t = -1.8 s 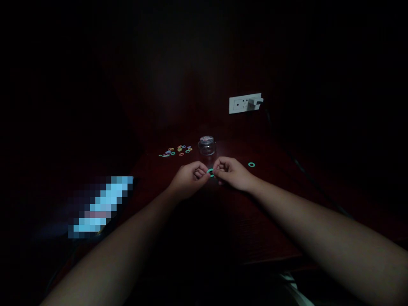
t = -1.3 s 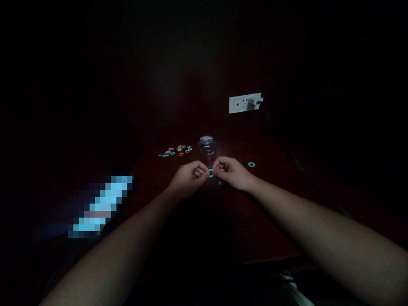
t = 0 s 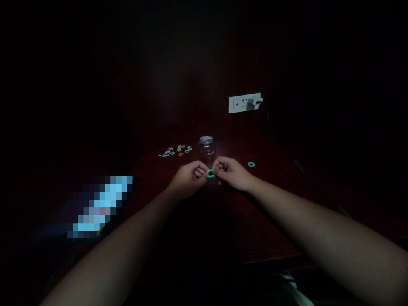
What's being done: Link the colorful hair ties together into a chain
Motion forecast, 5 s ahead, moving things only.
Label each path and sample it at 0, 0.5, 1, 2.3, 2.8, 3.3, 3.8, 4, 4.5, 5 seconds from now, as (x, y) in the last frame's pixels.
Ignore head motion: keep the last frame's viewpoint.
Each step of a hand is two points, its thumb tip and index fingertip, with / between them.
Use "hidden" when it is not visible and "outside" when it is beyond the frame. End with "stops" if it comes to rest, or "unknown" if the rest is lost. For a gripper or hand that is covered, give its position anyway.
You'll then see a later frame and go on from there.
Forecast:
green hair tie: (210, 173) (237, 152) (253, 155) (252, 162) stops
yellow hair tie: hidden hidden hidden hidden hidden hidden hidden hidden (175, 151) (216, 167)
left hand: (207, 178)/(209, 174) (205, 176)/(208, 171) (206, 177)/(210, 175) (205, 175)/(207, 173) (169, 161)/(172, 157) (179, 158)/(175, 154) (182, 153)/(181, 150) (180, 153)/(178, 150) (175, 153)/(177, 151) (213, 170)/(215, 169)
right hand: (212, 172)/(215, 172) (241, 152)/(241, 152) (256, 153)/(255, 155) (255, 162)/(255, 160) (241, 165)/(249, 168) (234, 183)/(243, 183) (233, 182)/(241, 181) (234, 182)/(242, 179) (232, 184)/(240, 182) (218, 174)/(215, 160)

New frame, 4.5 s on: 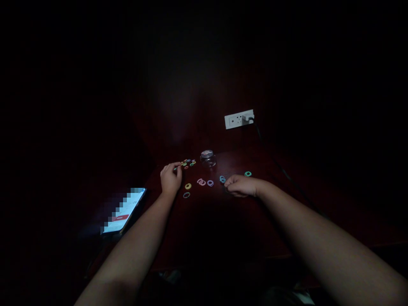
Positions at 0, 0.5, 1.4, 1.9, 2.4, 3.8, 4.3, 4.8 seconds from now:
yellow hair tie: (180, 165) (212, 178) (208, 180) (207, 180) (205, 179) (205, 183) (210, 187) (208, 191)
left hand: (180, 167)/(182, 165) (209, 180)/(212, 179) (206, 183)/(206, 185) (205, 183)/(203, 186) (202, 181)/(202, 183) (202, 179)/(204, 179) (208, 190)/(207, 194) (206, 191)/(204, 197)
right hand: (228, 192)/(235, 190) (214, 183)/(211, 171) (208, 181)/(211, 181) (208, 181)/(211, 181) (208, 184)/(210, 184) (207, 191)/(211, 191) (212, 186)/(217, 191) (210, 192)/(215, 196)

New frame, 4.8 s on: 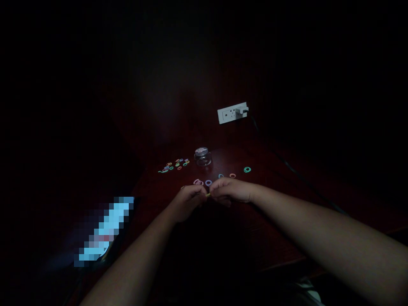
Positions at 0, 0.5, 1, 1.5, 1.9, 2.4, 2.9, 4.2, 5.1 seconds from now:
yellow hair tie: (208, 195) (208, 195) (209, 190) (206, 179) (206, 183) (207, 184) (205, 181) (205, 183) (208, 182)
left hand: (206, 194)/(204, 202) (205, 194)/(202, 202) (206, 193)/(206, 198) (203, 183)/(205, 183) (205, 186)/(205, 186) (207, 187)/(205, 187) (204, 183)/(200, 183) (205, 183)/(202, 183) (208, 187)/(206, 184)
right hand: (211, 196)/(217, 200) (212, 197)/(218, 201) (209, 195)/(213, 198) (207, 181)/(207, 184) (207, 183)/(209, 184) (209, 187)/(211, 187) (208, 185)/(211, 186) stops

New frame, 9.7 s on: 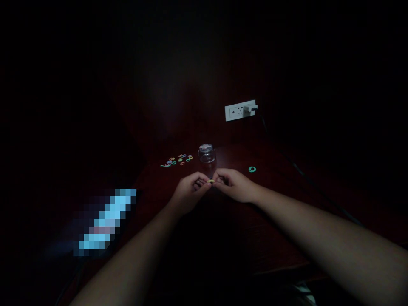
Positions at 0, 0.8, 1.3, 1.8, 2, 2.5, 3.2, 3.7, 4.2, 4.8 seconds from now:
yellow hair tie: (211, 181) (210, 180) (194, 168) (203, 173) (207, 177) (210, 182) stops
left hand: (212, 185)/(210, 183) (210, 184)/(208, 186) (196, 172)/(195, 173) (203, 177)/(204, 174) (207, 181)/(208, 178) (211, 186)/(210, 183) (211, 186)/(210, 185) (213, 189)/(210, 187) stops
right hand: (213, 185)/(215, 186) (216, 180)/(217, 182) (239, 151)/(238, 156) (218, 173)/(219, 175) (214, 182)/(215, 181) (212, 192)/(215, 187) (217, 190)/(217, 191) (217, 188)/(216, 187) (214, 187)/(214, 187) (213, 185)/(215, 187)

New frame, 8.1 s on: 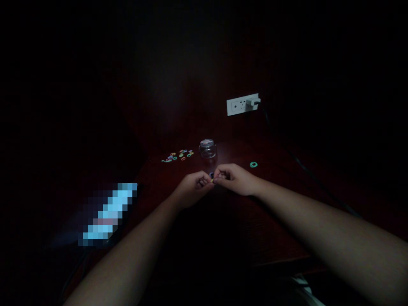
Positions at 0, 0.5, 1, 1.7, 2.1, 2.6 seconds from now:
right hand: (214, 182)/(216, 182) (213, 182)/(218, 182) (214, 183)/(219, 184) (218, 184)/(228, 185) (214, 181)/(216, 177) (216, 181)/(216, 179)

